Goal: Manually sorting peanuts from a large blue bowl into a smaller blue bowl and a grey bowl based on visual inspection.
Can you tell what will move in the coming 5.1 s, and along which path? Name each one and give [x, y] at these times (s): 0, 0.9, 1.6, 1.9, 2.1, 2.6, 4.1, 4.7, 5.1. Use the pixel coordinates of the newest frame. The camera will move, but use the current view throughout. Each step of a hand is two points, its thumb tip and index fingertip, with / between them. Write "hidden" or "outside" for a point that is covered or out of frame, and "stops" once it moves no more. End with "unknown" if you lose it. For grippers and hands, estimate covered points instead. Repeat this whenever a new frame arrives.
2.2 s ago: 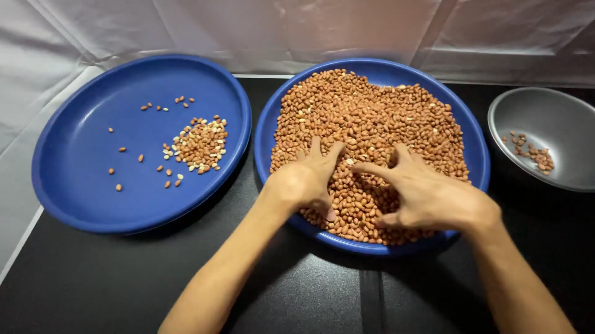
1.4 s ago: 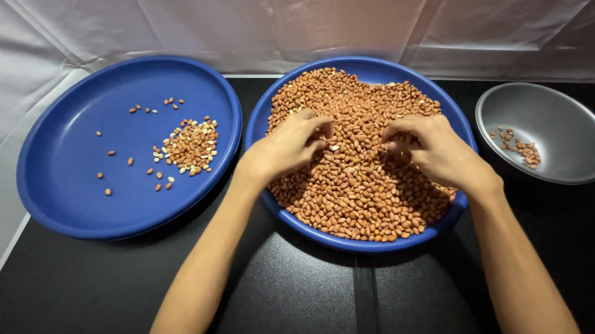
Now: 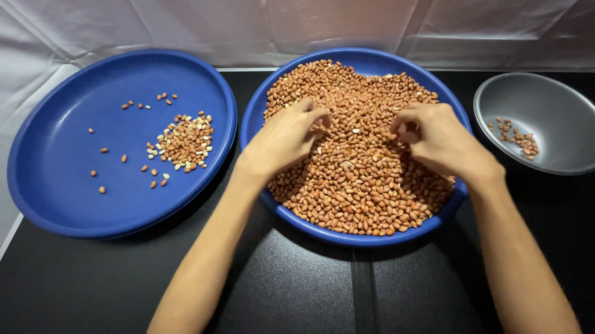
left hand: [316, 137]/[330, 119] [339, 156]/[349, 116] [335, 138]/[355, 126] [355, 162]/[365, 151] [346, 177]/[381, 140] [342, 149]/[338, 144] [321, 149]/[337, 128] [322, 160]/[326, 151] [329, 178]/[339, 173]
right hand: [403, 142]/[392, 134] [390, 153]/[371, 112] [380, 147]/[362, 126] [420, 160]/[367, 139] [414, 155]/[368, 135] [382, 164]/[374, 150] [378, 151]/[360, 144] [383, 147]/[380, 144] [398, 143]/[393, 152]

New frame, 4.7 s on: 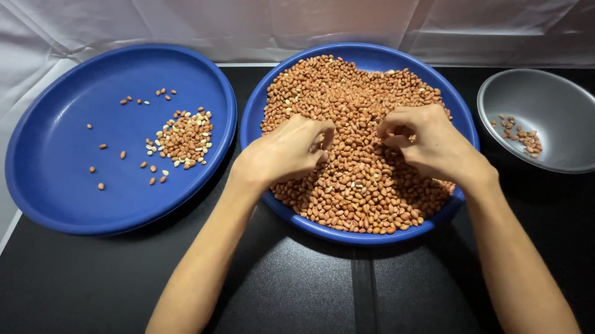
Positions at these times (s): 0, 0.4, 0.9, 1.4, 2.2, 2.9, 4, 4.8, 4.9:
small brown peanut: hidden hidden hidden hidden hidden hidden [356, 140] [190, 91] [190, 91]
left hand: [322, 157]/[326, 148] [329, 176]/[340, 171] [336, 181]/[360, 162] [327, 154]/[344, 137] [318, 174]/[317, 173] [310, 158]/[321, 164] [358, 156]/[358, 149] [269, 165]/[271, 119] [295, 195]/[302, 136]
right hand: [384, 144]/[381, 141] [399, 140]/[394, 149] [373, 176]/[370, 170] [382, 158]/[377, 150] [368, 178]/[351, 177] [484, 122]/[485, 121] [357, 134]/[375, 115] [399, 185]/[397, 130] [406, 200]/[396, 129]

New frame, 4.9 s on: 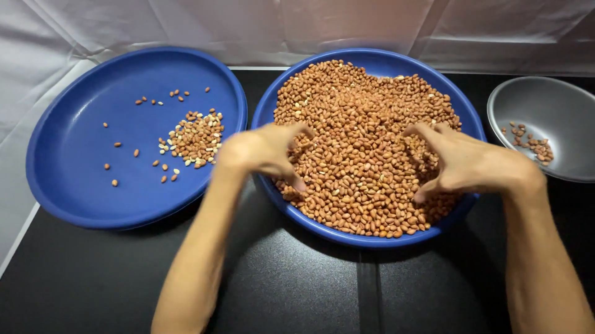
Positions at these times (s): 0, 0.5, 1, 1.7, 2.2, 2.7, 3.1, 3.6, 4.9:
left hand: [304, 195]/[312, 138] [355, 171]/[365, 119] [341, 120]/[353, 120] [350, 141]/[352, 136] [349, 185]/[354, 180] [371, 212]/[365, 191] [354, 188]/[358, 189] [355, 202]/[358, 194] [350, 197]/[355, 193]
right hand: [415, 204]/[406, 134] [384, 169]/[364, 121] [402, 127]/[392, 128] [438, 152]/[389, 141] [396, 190]/[402, 190] [417, 182]/[412, 184] [413, 182]/[410, 180] [396, 203]/[399, 207] [403, 199]/[398, 195]

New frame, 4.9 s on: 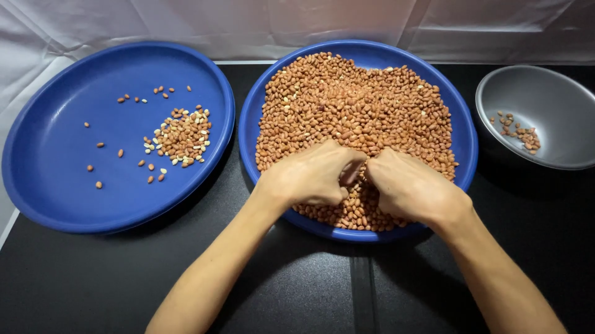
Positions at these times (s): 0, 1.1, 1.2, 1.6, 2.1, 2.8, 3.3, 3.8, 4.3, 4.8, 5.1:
left hand: [340, 192]/[345, 188] [330, 175]/[334, 172] [329, 173]/[334, 171] [334, 170]/[337, 172] [315, 172]/[316, 172] [318, 165]/[319, 158] [315, 163]/[320, 164] [307, 167]/[312, 161] [277, 151]/[276, 152] [277, 148]/[295, 149] [304, 158]/[306, 145]
right hand: [394, 191]/[389, 188] [364, 205]/[375, 195] [363, 205]/[374, 198] [382, 177]/[381, 175] [365, 186]/[354, 185] [351, 225]/[370, 223] [371, 205]/[373, 203] [434, 146]/[424, 138] [454, 134]/[430, 134] [426, 140]/[421, 144] [426, 145]/[422, 150]

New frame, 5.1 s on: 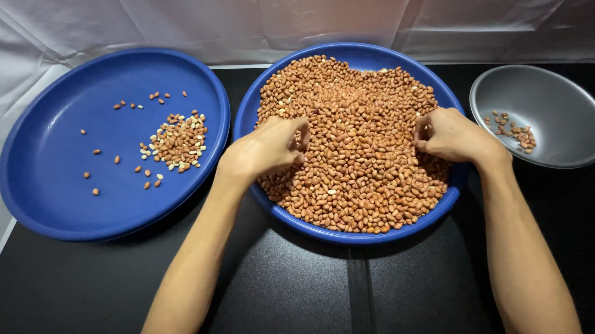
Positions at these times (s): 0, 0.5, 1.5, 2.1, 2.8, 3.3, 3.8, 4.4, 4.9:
left hand: [299, 161]/[302, 148] [317, 159]/[330, 153] [343, 159]/[348, 159] [349, 185]/[348, 175] [193, 127]/[186, 128] [299, 123]/[303, 104] [364, 145]/[372, 121] [333, 181]/[347, 162] [333, 179]/[340, 173]
right hand: [421, 145]/[417, 151] [417, 155]/[416, 159] [362, 161]/[352, 157] [349, 172]/[361, 164] [404, 141]/[364, 132] [386, 139]/[365, 123] [370, 144]/[356, 84] [389, 149]/[385, 131] [380, 165]/[376, 160]

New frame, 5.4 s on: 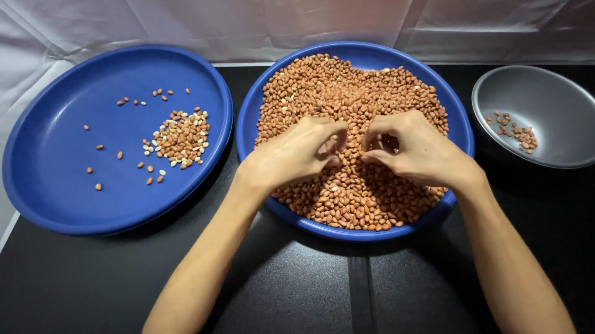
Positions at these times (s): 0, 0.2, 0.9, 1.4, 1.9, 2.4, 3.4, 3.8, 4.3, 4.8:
left hand: [337, 158]/[349, 137] [352, 154]/[364, 124] [318, 160]/[324, 146] [345, 162]/[355, 145] [315, 146]/[326, 127] [330, 155]/[340, 124] [335, 159]/[337, 155] [340, 147]/[365, 117] [190, 105]/[181, 79] [322, 161]/[337, 155]
right hand: [366, 155]/[365, 155] [361, 148]/[361, 153] [367, 147]/[360, 145] [366, 156]/[369, 159] [402, 147]/[384, 142] [354, 153]/[354, 157] [351, 155]/[351, 162] [350, 138]/[355, 140] [386, 111]/[380, 109] [385, 120]/[378, 119]

